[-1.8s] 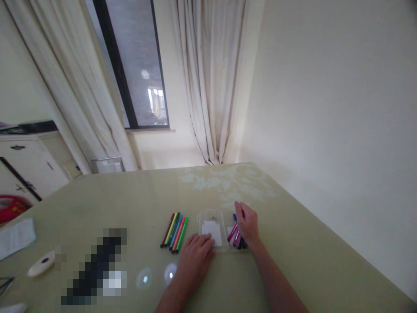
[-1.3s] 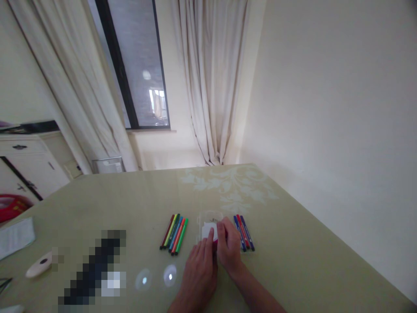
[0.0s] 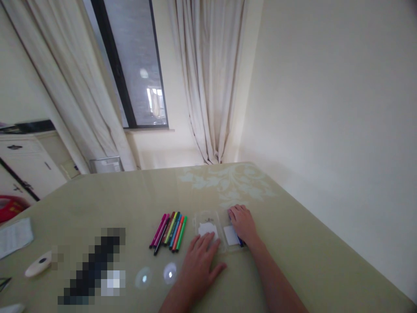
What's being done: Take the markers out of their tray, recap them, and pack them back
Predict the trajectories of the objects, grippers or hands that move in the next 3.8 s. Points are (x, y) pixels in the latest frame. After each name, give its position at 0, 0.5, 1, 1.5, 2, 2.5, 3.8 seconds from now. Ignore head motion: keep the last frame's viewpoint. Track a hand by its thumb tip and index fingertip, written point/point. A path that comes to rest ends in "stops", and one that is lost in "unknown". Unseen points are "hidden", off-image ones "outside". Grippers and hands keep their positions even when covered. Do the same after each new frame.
clear plastic marker case: (221, 231) (223, 233) (226, 234) (228, 232) (226, 232) (229, 232) (243, 228)
left hand: (219, 260)/(220, 239) (214, 253)/(221, 242) (216, 253)/(222, 242) (211, 251)/(216, 231) (185, 235)/(182, 222) (182, 231)/(180, 222) (195, 250)/(195, 252)
right hand: (230, 210)/(229, 214) (226, 207)/(231, 215) (239, 203)/(250, 220) (217, 212)/(219, 231) (221, 209)/(219, 212) (227, 220)/(227, 211) (208, 221)/(205, 222)

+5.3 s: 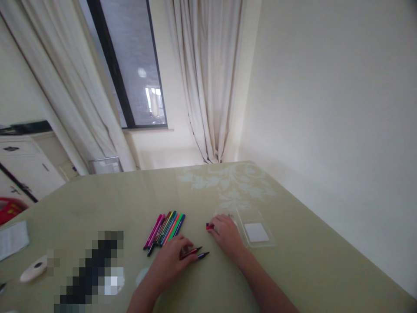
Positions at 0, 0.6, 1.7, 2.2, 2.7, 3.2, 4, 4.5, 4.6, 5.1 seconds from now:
red marker: (192, 251) (194, 261) stops
dark blue marker: (180, 225) (180, 227) (189, 244) (191, 258) stops
bright green marker: (177, 226) (177, 226) (177, 226) (181, 229) (182, 230) (196, 235) (190, 241) (194, 247) (194, 247) (191, 254)
dark blue marker cap: hidden hidden (212, 222) (202, 227) hidden hidden hidden hidden hidden hidden
bright green marker cap: hidden hidden hidden hidden hidden (201, 234) (209, 225) stops
left hand: (195, 253)/(194, 252) (182, 235)/(181, 231) (190, 240)/(190, 244) (182, 233)/(181, 234) (179, 233)/(179, 236) (194, 235)/(196, 235) (187, 240)/(189, 244) (193, 247)/(192, 252) (195, 246)/(194, 251) (172, 231)/(171, 228)
right hand: (210, 227)/(209, 228) (210, 224)/(209, 226) (214, 221)/(211, 220) (203, 229)/(203, 229) (212, 225)/(211, 226) (202, 233)/(199, 233) (211, 225)/(208, 225) (210, 229)/(209, 231) (211, 228)/(210, 230) (209, 225)/(208, 226)

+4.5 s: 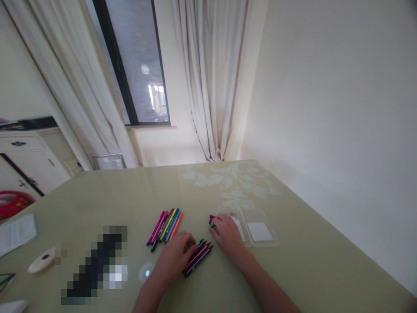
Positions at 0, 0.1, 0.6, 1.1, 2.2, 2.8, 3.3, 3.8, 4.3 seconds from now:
orange marker: (178, 225) (178, 225) (178, 225) (188, 227) (195, 242) (190, 249) stops
light blue marker: (173, 226) (173, 226) (173, 226) (173, 226) (173, 226) (178, 224) (194, 229) (189, 235) (189, 245)
orange marker cap: hidden hidden hidden (193, 222) (209, 221) (212, 226) stops
light blue marker cap: hidden hidden hidden hidden hidden hidden (203, 224) (218, 211) (208, 209)
left hand: (195, 244)/(195, 249) (197, 243)/(197, 248) (175, 228)/(173, 225) (183, 230)/(182, 231) (195, 236)/(192, 245) (178, 227)/(179, 225) (190, 228)/(193, 229) (187, 233)/(188, 237) (173, 228)/(173, 226)
right hand: (213, 227)/(212, 228) (213, 226)/(212, 228) (211, 223)/(210, 224) (207, 227)/(204, 221) (210, 220)/(208, 223) (214, 227)/(213, 229) (204, 225)/(200, 220) (220, 210)/(217, 210) (211, 209)/(210, 208)

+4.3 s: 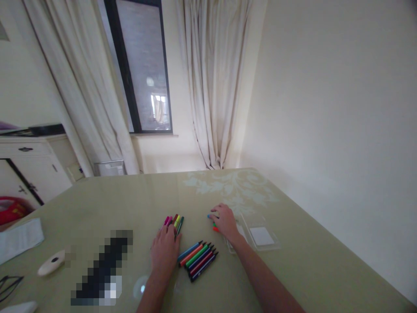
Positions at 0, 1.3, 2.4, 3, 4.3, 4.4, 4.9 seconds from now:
dark green marker: (180, 225) (191, 244) hidden (188, 249) stops
yellow marker: (177, 223) (177, 223) (194, 230) (190, 240) (186, 244) stops
brown marker: (174, 224) (174, 224) (174, 224) (174, 224) (183, 234) (185, 237) (184, 241)
black marker: (164, 238) (164, 238) (164, 238) hidden hidden hidden (170, 229)
left hand: (176, 234)/(176, 232) (190, 240)/(189, 244) (189, 234)/(189, 237) (183, 235)/(184, 237) (179, 233)/(179, 238) (182, 234)/(182, 239) (168, 235)/(166, 235)
right hand: (212, 215)/(212, 214) (211, 217)/(209, 219) (211, 221)/(206, 222) (208, 223)/(207, 225) (213, 220)/(210, 219) (210, 224)/(208, 224) (210, 224)/(212, 224)

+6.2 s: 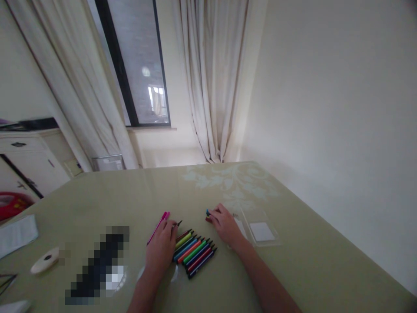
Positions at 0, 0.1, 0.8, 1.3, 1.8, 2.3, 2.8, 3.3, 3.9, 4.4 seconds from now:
purple marker: (202, 264) (202, 264) (202, 264) (202, 264) (202, 264) (202, 264) (202, 264) (211, 254) hidden hidden
black marker: (178, 224) (179, 229) (178, 233) (176, 236) (176, 236) (176, 236) (176, 236) hidden hidden hidden
magenta marker: (166, 217) (166, 217) (183, 219) (176, 221) (174, 235) (174, 235) (174, 235) (167, 239) (162, 233) (163, 231)
pink marker: (158, 226) (158, 226) (158, 226) (158, 226) (159, 220) (184, 222) (167, 224) (161, 232) stops
magenta marker cap: hidden hidden (190, 212) (223, 207) (206, 209) (206, 216) (207, 224) stops
pink marker cap: hidden hidden hidden hidden hidden (194, 214) (224, 219) (216, 214) (215, 214) hidden
left hand: (174, 226)/(176, 226) (175, 227)/(176, 229) (178, 224)/(178, 225) (173, 224)/(174, 227) (163, 224)/(162, 225) (180, 222)/(184, 221) (166, 223)/(167, 225) (203, 251)/(192, 228) (194, 242)/(191, 222) (194, 238)/(193, 237)
right hand: (211, 216)/(208, 216) (208, 221)/(205, 221) (213, 210)/(209, 204) (221, 207)/(216, 209) (205, 211)/(206, 213) (205, 222)/(204, 212) (224, 219)/(219, 217) (215, 226)/(214, 224) (220, 218)/(217, 218) (219, 210)/(218, 210)

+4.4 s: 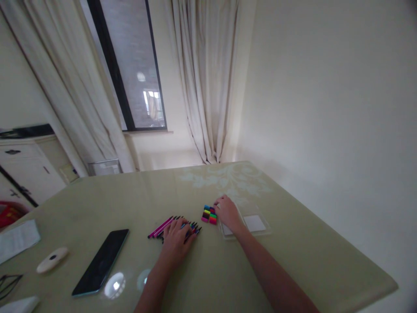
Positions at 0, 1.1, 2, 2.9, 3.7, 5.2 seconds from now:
purple marker: hidden (200, 231) (198, 226) (210, 231) (205, 258) (205, 258)
magenta marker: (162, 230) (162, 230) (162, 230) (162, 230) hidden (196, 222)
purple marker cap: (213, 209) (213, 209) (216, 218) (217, 225) (219, 251) (219, 251)
left hand: (192, 234)/(192, 234) (196, 236)/(195, 236) (200, 230)/(200, 228) (201, 231)/(203, 233) (176, 224)/(175, 228) (189, 224)/(192, 224)
right hand: (216, 207)/(215, 207) (214, 209)/(213, 209) (216, 221)/(213, 218) (211, 233)/(210, 228) (202, 223)/(202, 223) (212, 216)/(209, 214)

